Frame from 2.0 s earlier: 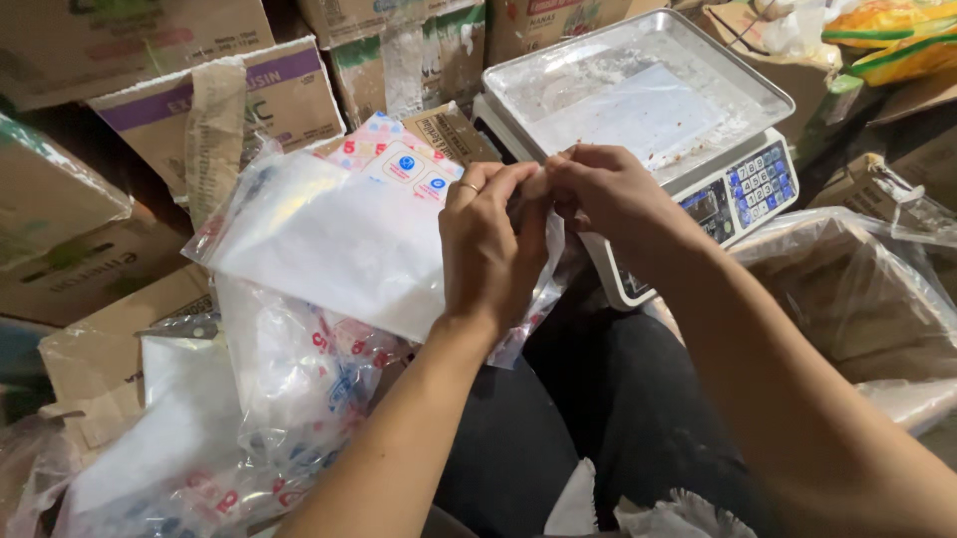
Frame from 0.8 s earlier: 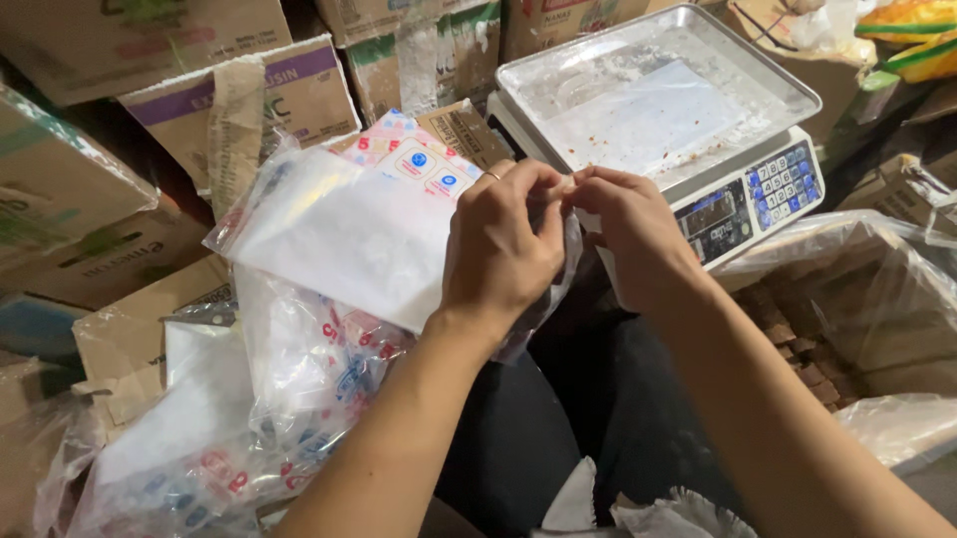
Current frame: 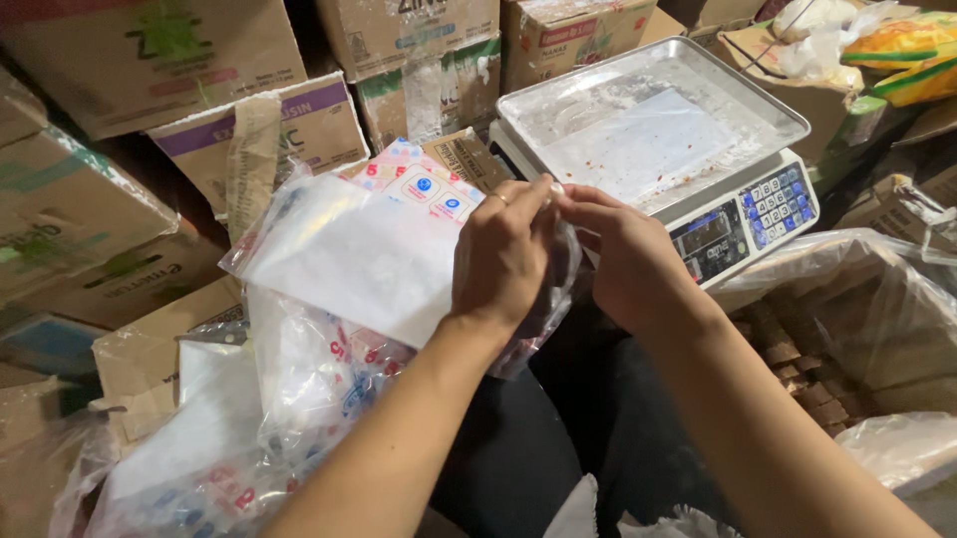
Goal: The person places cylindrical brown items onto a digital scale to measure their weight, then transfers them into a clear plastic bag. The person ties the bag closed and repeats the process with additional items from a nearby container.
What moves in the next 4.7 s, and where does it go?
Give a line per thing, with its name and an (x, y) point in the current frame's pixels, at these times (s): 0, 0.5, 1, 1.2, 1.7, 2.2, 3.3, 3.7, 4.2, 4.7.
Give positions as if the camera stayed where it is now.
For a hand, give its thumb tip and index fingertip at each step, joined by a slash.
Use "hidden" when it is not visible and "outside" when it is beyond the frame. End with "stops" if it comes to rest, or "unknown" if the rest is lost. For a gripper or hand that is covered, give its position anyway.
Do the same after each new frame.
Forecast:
clear plastic bag filled with brown pieces: (541, 284) (541, 288) (536, 287) (537, 287) (477, 307) (430, 310) (574, 323) (871, 411) outside outside
left hand: (551, 205)/(549, 181) (553, 210)/(537, 208) (525, 200)/(540, 197) (526, 201)/(537, 196) (483, 138)/(490, 146) (352, 237)/(350, 241) (553, 234)/(533, 236) (902, 339)/(834, 290) outside outside
right hand: (567, 205)/(552, 195) (565, 213)/(572, 193) (555, 219)/(552, 199) (557, 219)/(555, 204) (450, 305)/(459, 278) (468, 356)/(412, 248) (554, 319)/(574, 255) (883, 386)/(891, 351) outside outside

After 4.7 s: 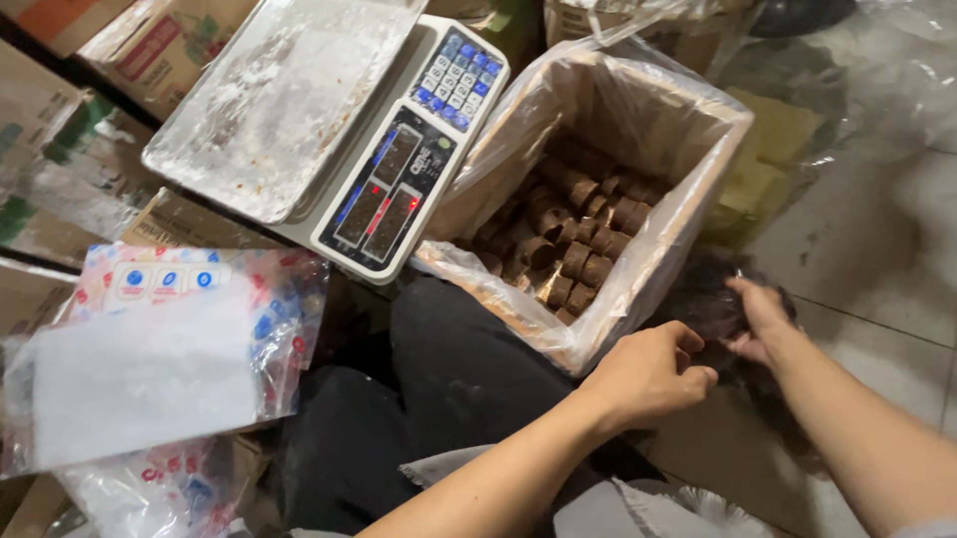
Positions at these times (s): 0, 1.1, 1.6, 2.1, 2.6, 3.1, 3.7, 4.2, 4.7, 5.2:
empty clear plastic bag: hidden hidden hidden hidden hidden hidden hidden hidden (235, 319) (275, 332)
left hand: (711, 379)/(691, 344) (610, 346)/(608, 315) (431, 324)/(451, 314) (295, 360)/(258, 352) (215, 370)/(203, 374) (267, 381)/(232, 373) (139, 380)/(142, 384) (131, 399)/(131, 402) (143, 382)/(143, 384) (277, 303)/(233, 305)
right hand: (730, 288)/(737, 291) (720, 255)/(738, 243) (702, 210)/(746, 181) (387, 272)/(399, 231) (287, 345)/(285, 322) (283, 335)/(300, 302) (224, 355)/(239, 349) (225, 338)/(248, 322) (233, 329)/(257, 324) (296, 277)/(318, 283)

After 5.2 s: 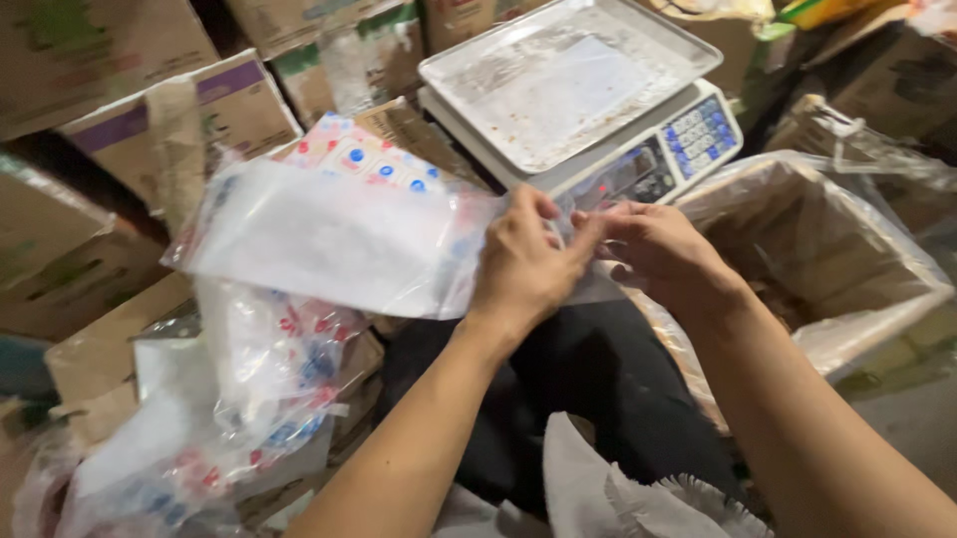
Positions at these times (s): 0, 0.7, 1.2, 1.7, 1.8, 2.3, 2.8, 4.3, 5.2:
empty clear plastic bag: (553, 254) (685, 230) (684, 233) (651, 241) (663, 238) (685, 214) (670, 204) (657, 212) (599, 212)
left hand: (603, 229)/(541, 216) (652, 197)/(652, 212) (684, 223)/(643, 179) (623, 224)/(633, 209) (629, 218)/(642, 205) (648, 205)/(668, 193) (630, 197)/(651, 187) (610, 202)/(630, 197) (544, 201)/(570, 172)
right hand: (586, 219)/(599, 233) (759, 215)/(751, 219) (752, 215)/(747, 217) (708, 253)/(701, 242) (708, 271)/(707, 262) (690, 278)/(729, 262) (660, 293)/(675, 264) (679, 324)/(692, 275) (725, 240)/(794, 174)

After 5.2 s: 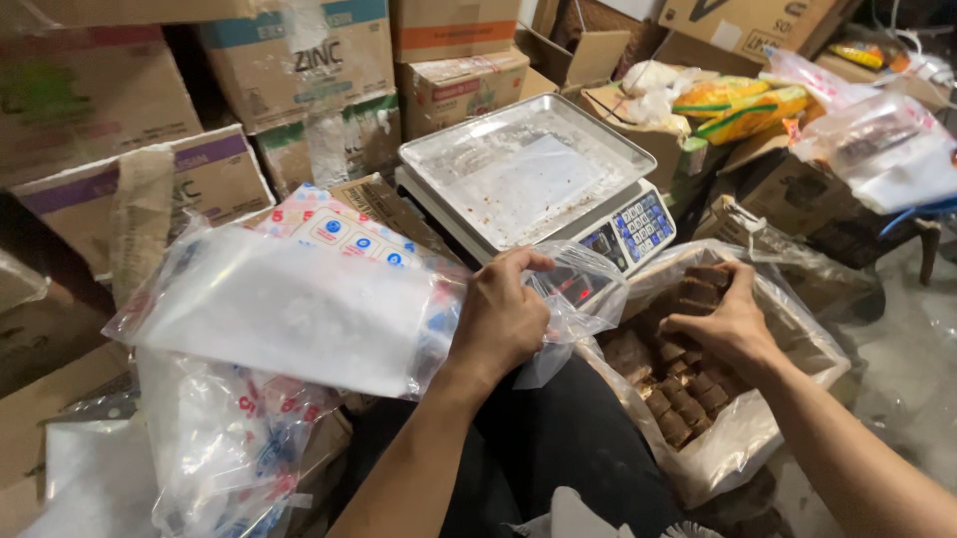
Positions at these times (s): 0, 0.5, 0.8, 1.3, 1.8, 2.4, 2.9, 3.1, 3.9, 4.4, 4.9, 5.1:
empty clear plastic bag: (571, 303) (495, 301) (453, 303) (422, 308) (465, 306) (578, 328) (618, 328) (615, 327) (614, 326) (620, 325) (618, 319) (604, 313)
stack of brown cylindrical pieces: (698, 299) (634, 185) (529, 171) (498, 183) (505, 194) stops
stack of brown cylindrical pieces: hidden hidden hidden hidden hidden hidden hidden hidden hidden (660, 348) (686, 276) (670, 211)
left hand: (523, 291)/(544, 266) (446, 292)/(466, 269) (403, 293)/(422, 276) (374, 304)/(396, 285) (417, 298)/(434, 277) (533, 315)/(551, 299) (582, 318)/(595, 305) (581, 319)/(593, 306) (580, 318)/(595, 305) (581, 316)/(595, 300) (579, 308)/(595, 291) (563, 304)/(578, 286)
right hand: (670, 326)/(720, 272) (591, 208)/(664, 142) (499, 198)/(551, 131) (465, 211)/(517, 156) (486, 226)/(533, 160) (646, 276)/(698, 235) (655, 383)/(675, 375) (654, 402)/(712, 408) (654, 395)/(672, 412) (650, 338)/(667, 358) (672, 251)/(708, 278) (656, 193)/(649, 200)

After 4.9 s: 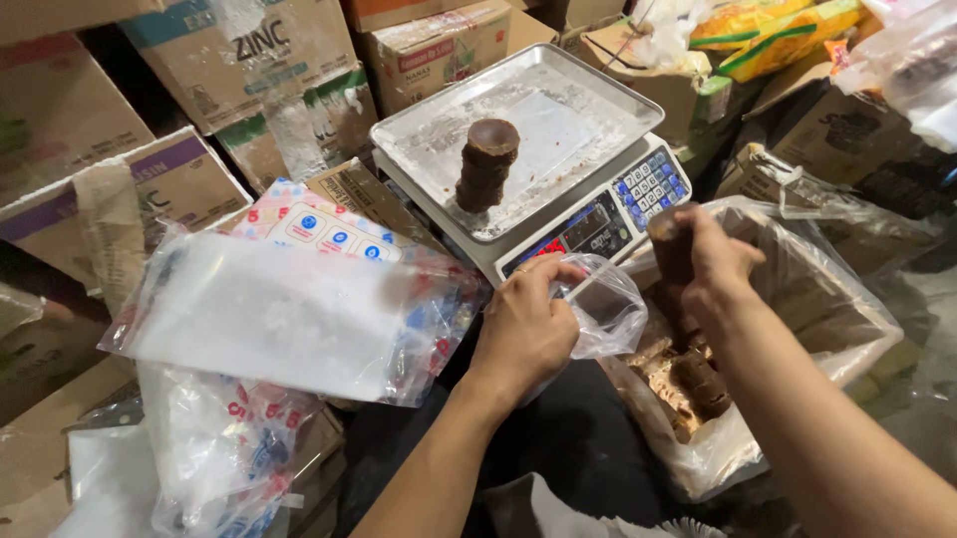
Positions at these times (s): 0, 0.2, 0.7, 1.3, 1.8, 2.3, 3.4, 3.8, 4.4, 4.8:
empty clear plastic bag: (601, 309) (585, 303) (540, 301) (536, 312) (552, 332) (570, 365) (581, 372) (584, 365) (585, 341) (581, 339)
stack of brown cylindrical pieces: (674, 257) (639, 187) (524, 136) (523, 160) (532, 169) stops
left hand: (554, 300)/(575, 277) (536, 296)/(555, 273) (494, 300)/(511, 276) (489, 309)/(506, 286) (501, 330)/(520, 306) (520, 363)/(536, 337) (541, 366)/(557, 344) (545, 358)/(560, 337) (547, 337)/(565, 317) (539, 336)/(555, 316)
right hand: (679, 213)/(726, 239) (654, 149)/(650, 156) (544, 105)/(550, 111) (536, 129)/(545, 144) (580, 162)/(590, 167) (663, 241)/(663, 244) (633, 404)/(657, 415) (646, 390)/(654, 402) (709, 364)/(747, 360) (709, 360)/(737, 342)

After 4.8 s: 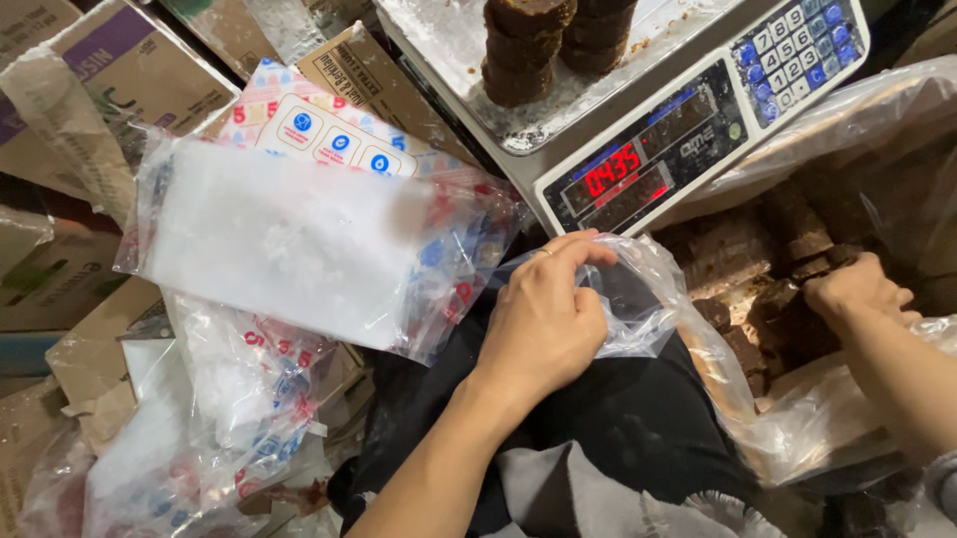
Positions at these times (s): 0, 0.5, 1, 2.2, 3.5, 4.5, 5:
empty clear plastic bag: (634, 299) (635, 305) (624, 309) (585, 320) (572, 319) (644, 268) (654, 264)
single brown disc: (840, 260) (787, 245) (752, 5) outside outside hidden hidden
left hand: (576, 290)/(602, 261) (576, 294)/(605, 262) (554, 299)/(584, 262) (516, 311)/(548, 273) (498, 309)/(536, 275) (567, 264)/(598, 226) (573, 262)/(607, 226)
right hand: (807, 286)/(854, 267) (807, 238)/(826, 231) outside outside outside (647, 266)/(655, 236) (668, 273)/(680, 248)

